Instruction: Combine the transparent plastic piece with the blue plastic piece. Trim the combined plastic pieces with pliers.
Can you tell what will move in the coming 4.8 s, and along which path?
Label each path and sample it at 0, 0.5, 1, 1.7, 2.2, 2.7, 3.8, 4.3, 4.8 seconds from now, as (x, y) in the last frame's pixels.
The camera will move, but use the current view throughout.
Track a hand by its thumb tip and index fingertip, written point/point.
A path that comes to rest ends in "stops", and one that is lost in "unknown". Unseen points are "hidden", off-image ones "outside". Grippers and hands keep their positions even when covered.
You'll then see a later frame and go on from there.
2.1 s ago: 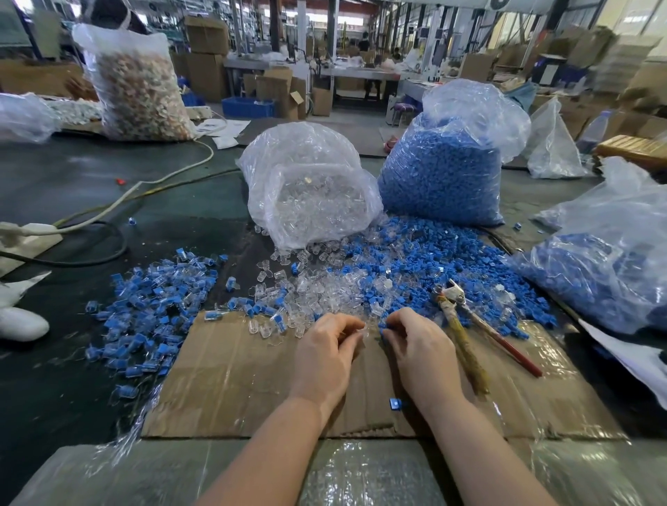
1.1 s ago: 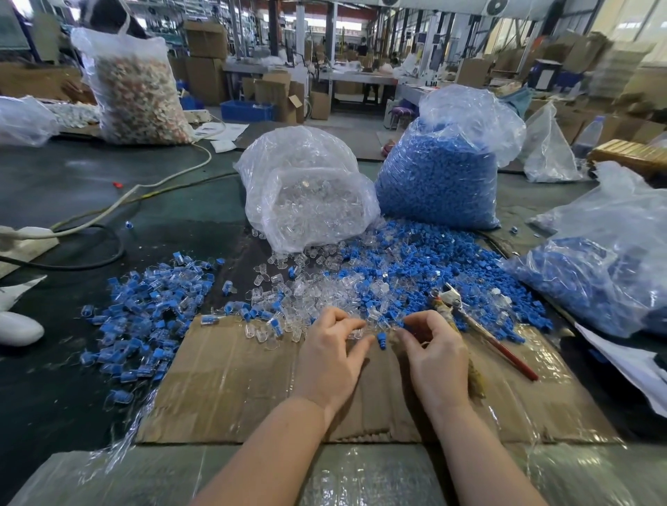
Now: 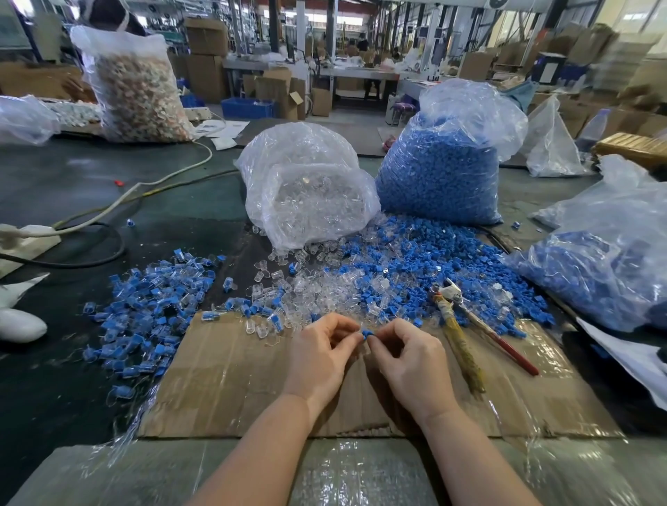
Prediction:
pliers with red and yellow handles: (468, 331) (468, 331) (468, 331) (457, 321) (415, 320) (380, 341) (387, 343) (386, 344) (430, 325)
small blue plastic piece: (367, 333) (365, 332) (365, 333) (357, 329) (348, 312) (337, 298) (339, 296) (339, 298) hidden
small transparent plastic piece: (360, 331) (360, 329) (361, 331) (354, 327) (345, 311) (334, 300) (336, 298) (336, 300) hidden
left hand: (360, 335)/(364, 330) (357, 332)/(362, 327) (361, 334)/(366, 328) (356, 331)/(361, 325) (344, 315)/(346, 311) (332, 304)/(334, 300) (333, 302)/(335, 299) (331, 304)/(334, 300) (277, 285)/(281, 283)
right hand: (367, 337)/(374, 344) (362, 338)/(371, 330) (363, 340)/(358, 323) (444, 328)/(490, 312) (405, 318)/(416, 335) (373, 345)/(380, 363) (397, 373)/(380, 368) (387, 365)/(376, 372) (420, 341)/(420, 305)

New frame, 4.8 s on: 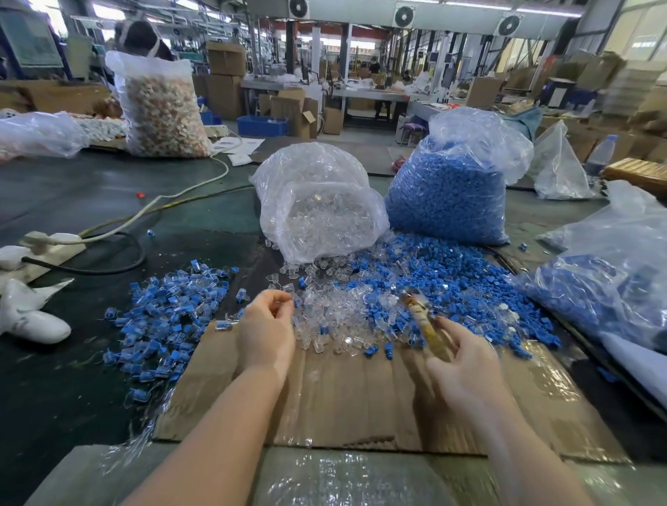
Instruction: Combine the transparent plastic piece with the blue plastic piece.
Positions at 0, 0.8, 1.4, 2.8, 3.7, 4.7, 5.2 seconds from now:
pliers with red and yellow handles: (435, 342) (457, 347) (468, 353) stops
small blue plastic piece: (389, 351) (389, 351) (389, 346) (374, 347) (366, 345) (364, 349) (367, 350)
left hand: (287, 298)/(291, 296) (323, 318)/(324, 311) (354, 338)/(352, 316) (350, 340)/(360, 325) (354, 345)/(359, 341) (356, 347)/(363, 343) (360, 347)/(365, 341)
right hand: (425, 358)/(425, 322) (439, 347)/(464, 324) (384, 334)/(385, 331) (379, 345)/(382, 349) (369, 347)/(374, 353) (360, 358)/(363, 341) (358, 358)/(359, 342)

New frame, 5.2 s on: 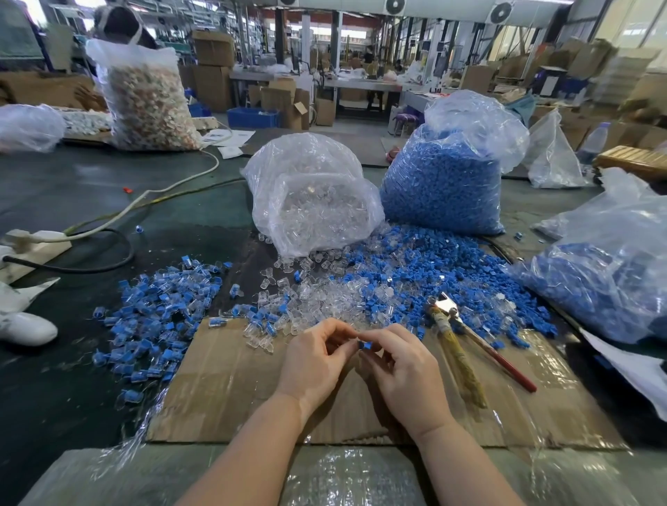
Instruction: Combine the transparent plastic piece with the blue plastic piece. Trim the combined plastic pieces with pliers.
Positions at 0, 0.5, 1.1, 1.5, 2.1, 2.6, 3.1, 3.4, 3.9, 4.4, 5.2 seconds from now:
pliers with red and yellow handles: (467, 345) (456, 336) (442, 321) (382, 337) (383, 343) (382, 344) (383, 346) (411, 328) (449, 335) (464, 340) (464, 340)
small blue plastic piece: (365, 344) (357, 337) (345, 315) (339, 302) (338, 304) (338, 304) (337, 308) hidden hidden hidden hidden
small transparent plastic piece: (360, 341) (353, 333) (342, 313) (336, 303) (335, 305) (335, 305) (334, 309) hidden hidden hidden hidden
left hand: (357, 341)/(362, 335) (353, 337)/(356, 332) (342, 315)/(343, 310) (334, 305)/(336, 302) (330, 307)/(332, 303) (329, 308)/(332, 304) (329, 311)/(330, 305) (301, 301)/(305, 298) (283, 305)/(288, 288) (351, 325)/(354, 315) (359, 338)/(361, 323)
right hand: (355, 352)/(356, 337) (442, 336)/(487, 320) (432, 322)/(447, 323) (372, 339)/(376, 358) (390, 376)/(385, 366) (386, 374)/(376, 366) (381, 374)/(370, 374) (405, 356)/(395, 331) (433, 335)/(465, 309) (384, 342)/(387, 330) (368, 340)/(369, 335)

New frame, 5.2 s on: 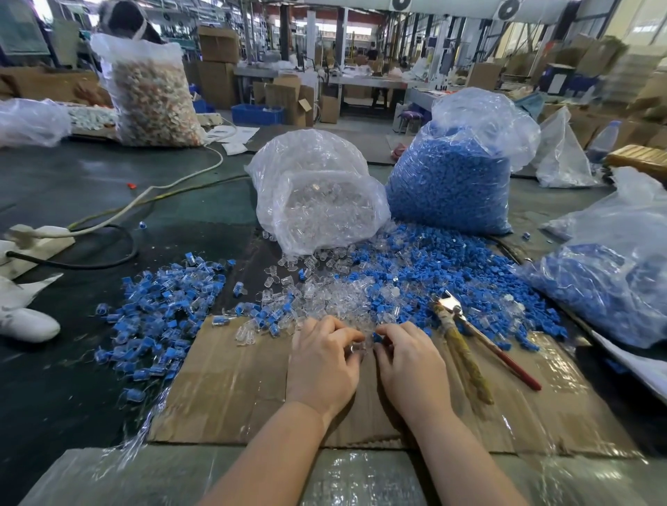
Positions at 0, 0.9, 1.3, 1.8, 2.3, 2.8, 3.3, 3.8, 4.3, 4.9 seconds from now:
pliers with red and yellow handles: (472, 342) (472, 342) (472, 342) (472, 342) (472, 342) (472, 342) (472, 342) (472, 342) (472, 342) (458, 337)
small blue plastic piece: (377, 338) (378, 336) (377, 338) (372, 338) (372, 338) (371, 336) (367, 342) (369, 344) (368, 344) (363, 338)
left hand: (365, 338)/(367, 323) (357, 336)/(365, 325) (360, 336)/(366, 328) (363, 337)/(366, 326) (362, 341)/(362, 317) (355, 339)/(361, 330) (359, 337)/(366, 333) (360, 340)/(369, 337) (364, 341)/(368, 335) (359, 334)/(362, 328)
right hand: (375, 340)/(375, 335) (384, 340)/(373, 330) (381, 342)/(374, 331) (378, 339)/(376, 341) (376, 339)/(378, 343) (374, 338)/(378, 345) (369, 346)/(377, 354) (363, 346)/(371, 343) (363, 349)/(366, 333) (446, 343)/(478, 341)

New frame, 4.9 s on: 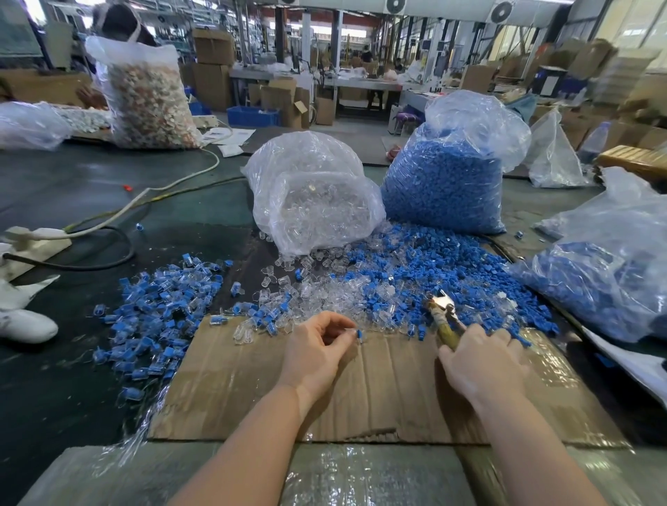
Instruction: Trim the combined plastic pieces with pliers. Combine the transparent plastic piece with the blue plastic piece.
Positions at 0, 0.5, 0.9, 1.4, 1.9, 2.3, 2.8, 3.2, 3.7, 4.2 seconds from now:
pliers with red and yellow handles: (451, 334) (381, 343) (379, 349) (381, 352) (380, 350) (382, 351) (431, 332) (440, 336) (460, 333) (460, 333)
small blue plastic piece: (359, 335) (343, 312) (341, 310) (341, 310) (340, 310) (340, 310) (342, 323) (339, 322) hidden hidden
small transparent plastic piece: (355, 332) (339, 313) (337, 311) (338, 311) (337, 311) (337, 311) (339, 319) (337, 318) hidden hidden
left hand: (354, 332)/(357, 326) (342, 316)/(341, 311) (336, 311)/(337, 307) (335, 312)/(336, 308) (335, 312)/(336, 308) (334, 314)/(335, 308) (338, 319)/(343, 310) (332, 314)/(336, 304) (246, 295)/(247, 292) (349, 318)/(350, 309)
right hand: (440, 340)/(471, 337) (375, 353)/(382, 365) (381, 373)/(382, 369) (391, 384)/(385, 369) (391, 378)/(370, 373) (385, 394)/(360, 366) (411, 343)/(441, 308) (421, 334)/(456, 309) (398, 331)/(400, 314) (408, 325)/(408, 328)

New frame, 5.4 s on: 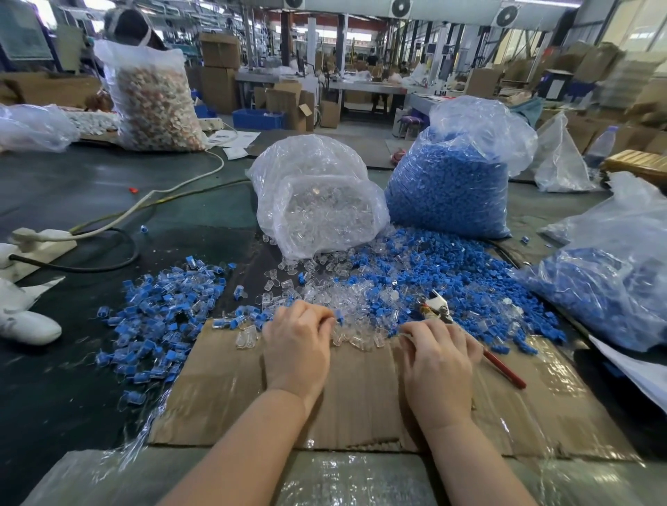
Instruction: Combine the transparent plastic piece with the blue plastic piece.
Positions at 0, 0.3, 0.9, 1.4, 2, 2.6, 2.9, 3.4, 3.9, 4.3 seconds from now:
small blue plastic piece: hidden hidden hidden hidden (395, 334) (394, 339) (390, 340) (383, 342) (376, 344) (368, 342)
left hand: (333, 312)/(331, 308) (255, 290)/(256, 290) (323, 311)/(322, 301) (350, 330)/(350, 317) (358, 331)/(355, 310) (366, 337)/(367, 331) (356, 334)/(361, 331) (345, 326)/(359, 317) (349, 331)/(360, 321) (360, 338)/(366, 335)
right hand: (405, 337)/(405, 337) (427, 339)/(419, 335) (497, 325)/(487, 325) (525, 339)/(512, 329) (400, 337)/(390, 327) (391, 350)/(386, 339) (396, 347)/(389, 345) (370, 361)/(371, 361) (385, 345)/(379, 335) (371, 349)/(379, 353)

